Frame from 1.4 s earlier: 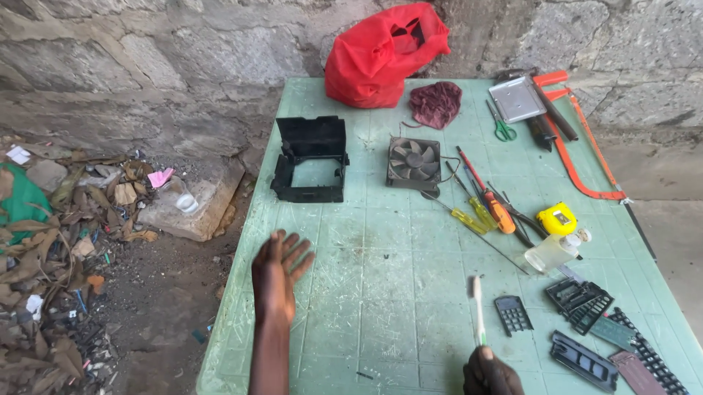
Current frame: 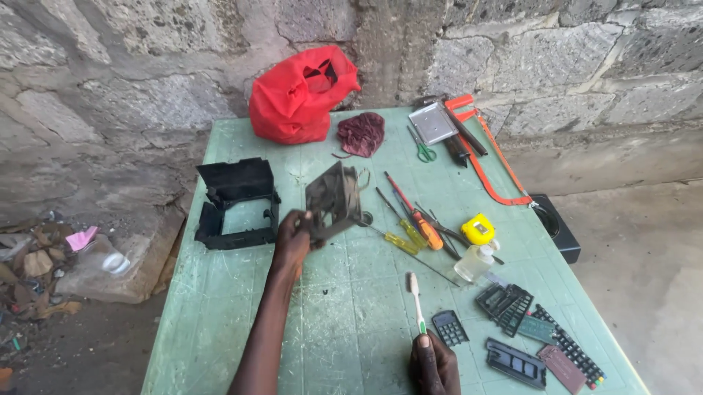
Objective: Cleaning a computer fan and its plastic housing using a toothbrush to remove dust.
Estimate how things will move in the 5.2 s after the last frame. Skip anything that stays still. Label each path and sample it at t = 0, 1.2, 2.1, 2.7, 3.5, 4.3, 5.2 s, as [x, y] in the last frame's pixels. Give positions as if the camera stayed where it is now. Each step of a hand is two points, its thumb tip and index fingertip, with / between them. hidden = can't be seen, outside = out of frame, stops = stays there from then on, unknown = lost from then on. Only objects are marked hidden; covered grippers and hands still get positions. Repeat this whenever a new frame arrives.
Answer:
black computer fan with wires: [334, 202] [333, 357] [346, 383] outside outside [334, 360] [339, 363]
white and green toothbrush: [418, 313] [401, 319] [447, 322] [463, 343] [465, 330] [414, 313] [428, 344]
left hand: [309, 213]/[314, 221] [295, 381]/[299, 359] [302, 389]/[308, 392] outside outside [288, 364]/[298, 368] outside/[314, 393]
right hand: [421, 335]/[419, 366] [387, 355]/[380, 348] [404, 340]/[402, 343] [405, 362]/[407, 366] [416, 350]/[418, 351] [390, 328]/[384, 327] [393, 375]/[403, 355]

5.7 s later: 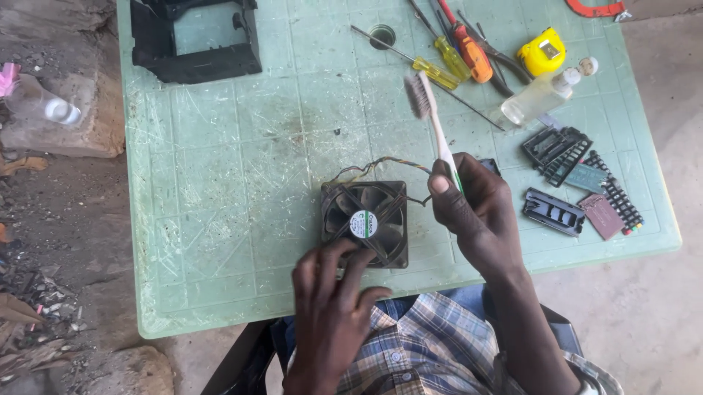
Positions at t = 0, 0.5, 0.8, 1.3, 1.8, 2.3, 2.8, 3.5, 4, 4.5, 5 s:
black computer fan with wires: [364, 224] [362, 224] [352, 210] [343, 195] [341, 195] [354, 170] [352, 177] [354, 176] [349, 173] [358, 173] [357, 172]
white and green toothbrush: [440, 140] [455, 83] [497, 41] [449, 85] [435, 150] [457, 175] [409, 223] [400, 195] [436, 179] [434, 198] [448, 202]
left hand: [388, 286]/[369, 255] [379, 247]/[342, 236] [346, 227]/[310, 188] [278, 169]/[302, 162] [263, 180]/[300, 154] [338, 212]/[297, 152] [349, 217]/[318, 176] [354, 221]/[324, 184] [365, 220]/[326, 189] [331, 232]/[313, 156] [363, 103]/[378, 120]
right hand: [434, 179]/[438, 193] [444, 146]/[451, 176] [472, 85]/[462, 106] [437, 112]/[433, 129] [456, 165]/[423, 177] [480, 199]/[445, 204] [423, 247]/[415, 227] [412, 214]/[400, 209] [457, 210]/[447, 195] [459, 233]/[438, 209] [470, 245]/[452, 217]

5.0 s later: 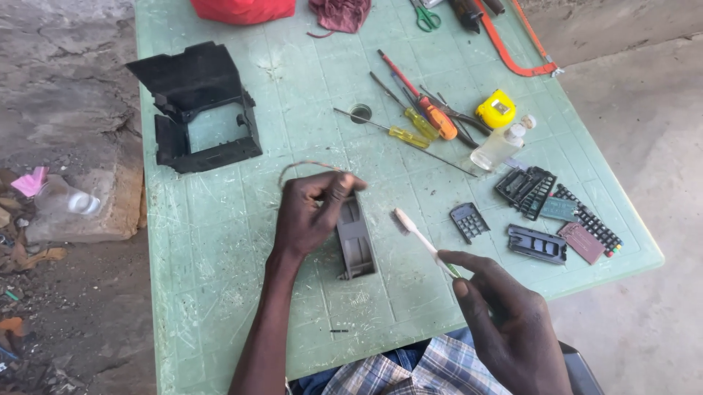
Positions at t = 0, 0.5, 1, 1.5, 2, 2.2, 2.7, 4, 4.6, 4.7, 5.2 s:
white and green toothbrush: [433, 250] [400, 263] [360, 244] [444, 279] [447, 299] [423, 282] [426, 289] [426, 248] [431, 229] [459, 198] [439, 259]
left hand: [351, 179]/[366, 188] [304, 189]/[333, 203] stops
right hand: [457, 285]/[439, 263] [418, 285]/[409, 266] [373, 262]/[362, 250] [463, 296]/[445, 282] [464, 316]/[452, 302] [448, 307]/[439, 289] [451, 314]/[434, 288] [454, 261]/[439, 247] [448, 243]/[433, 233] [484, 218]/[467, 210] [460, 272]/[452, 266]

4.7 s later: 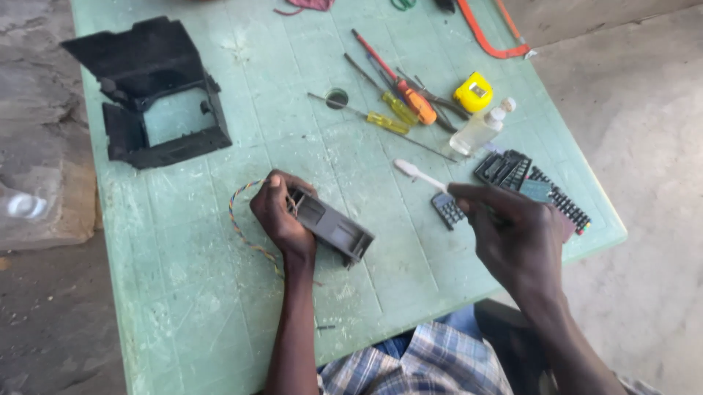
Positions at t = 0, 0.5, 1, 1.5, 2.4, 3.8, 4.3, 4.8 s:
black computer fan with wires: [331, 227] [334, 229] [333, 225] [335, 230] [334, 229] [336, 227] [341, 241] [319, 264]
white and green toothbrush: [444, 188] [428, 252] [454, 261] [352, 213] [366, 233] [363, 210] [457, 186] [477, 206]
left hand: [277, 182]/[314, 196] [278, 180]/[315, 196] [279, 180]/[314, 194] [281, 179]/[313, 194] [276, 181]/[315, 194] [273, 189]/[313, 192] [256, 218]/[300, 215] [171, 264]/[248, 242]
right hand: [469, 207]/[452, 200] [449, 264]/[442, 258] [466, 282]/[457, 266] [378, 227]/[361, 218] [399, 246]/[374, 235] [435, 230]/[376, 217] [484, 209]/[461, 201] [500, 227]/[485, 221]

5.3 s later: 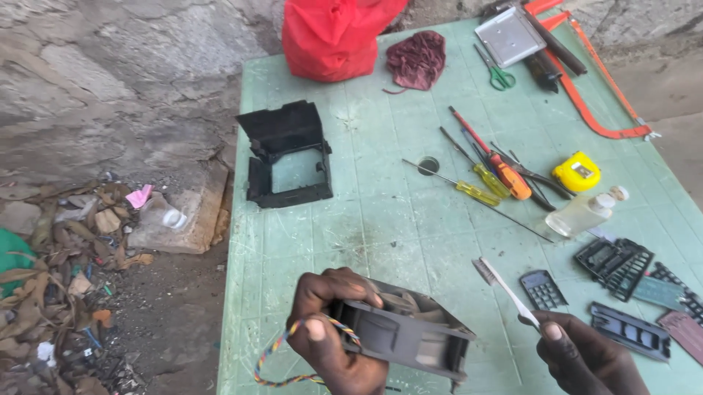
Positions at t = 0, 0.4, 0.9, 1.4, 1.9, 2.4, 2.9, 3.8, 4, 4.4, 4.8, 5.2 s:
black computer fan with wires: [404, 332] [409, 331] [382, 260] [378, 264] [386, 258] [396, 255] [403, 259] [396, 262] [400, 261] [397, 261] [393, 262] [397, 256]
white and green toothbrush: [521, 306] [534, 300] [499, 300] [472, 275] [508, 286] [459, 278] [456, 282] [465, 276] [483, 279] [476, 278] [460, 279] [460, 278]
left hand: [313, 322]/[361, 300] [312, 338]/[362, 308] [346, 284]/[360, 277] [366, 343]/[347, 307] [390, 249]/[377, 222] [415, 269]/[389, 228] [426, 269]/[398, 232] [435, 279]/[409, 241] [435, 282]/[412, 242] [431, 274]/[403, 239] [427, 271]/[400, 237] [421, 271]/[397, 236]
right hand: [547, 326]/[526, 325] [561, 328]/[543, 324] [528, 325]/[504, 319] [501, 298]/[482, 288] [533, 313]/[527, 317] [474, 303]/[466, 282] [471, 312]/[459, 291] [488, 282]/[490, 314] [507, 275]/[531, 316] [499, 308]/[481, 301] [478, 293]/[466, 306] [480, 290]/[459, 283]

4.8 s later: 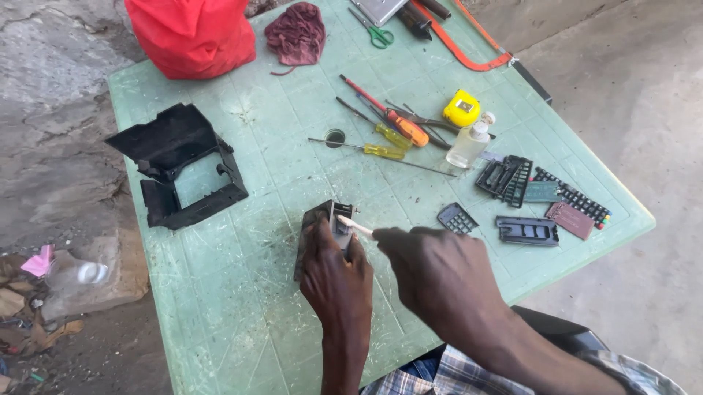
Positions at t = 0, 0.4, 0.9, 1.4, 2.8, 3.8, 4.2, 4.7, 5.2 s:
black computer fan with wires: [325, 238] [328, 232] [326, 229] [317, 232] [308, 256] [316, 258] [316, 259] [320, 257] [326, 254]
white and green toothbrush: [376, 235] [373, 233] [358, 231] [366, 224] [345, 270] [359, 234] [373, 232] [360, 293] [370, 263]
left hand: [355, 237]/[320, 213] [349, 238]/[317, 213] [342, 235]/[311, 212] [331, 240]/[313, 219] [319, 277]/[299, 260] [324, 284]/[310, 259] [323, 279]/[309, 258] [329, 274]/[307, 258] [330, 280]/[315, 254]
right hand: [393, 241]/[388, 257] [391, 239]/[375, 239] [373, 250]/[356, 238] [380, 236]/[364, 226] [386, 273]/[372, 268] [385, 263]/[375, 258] [406, 261]/[386, 259] [391, 290]/[370, 278] [403, 269]/[386, 257]

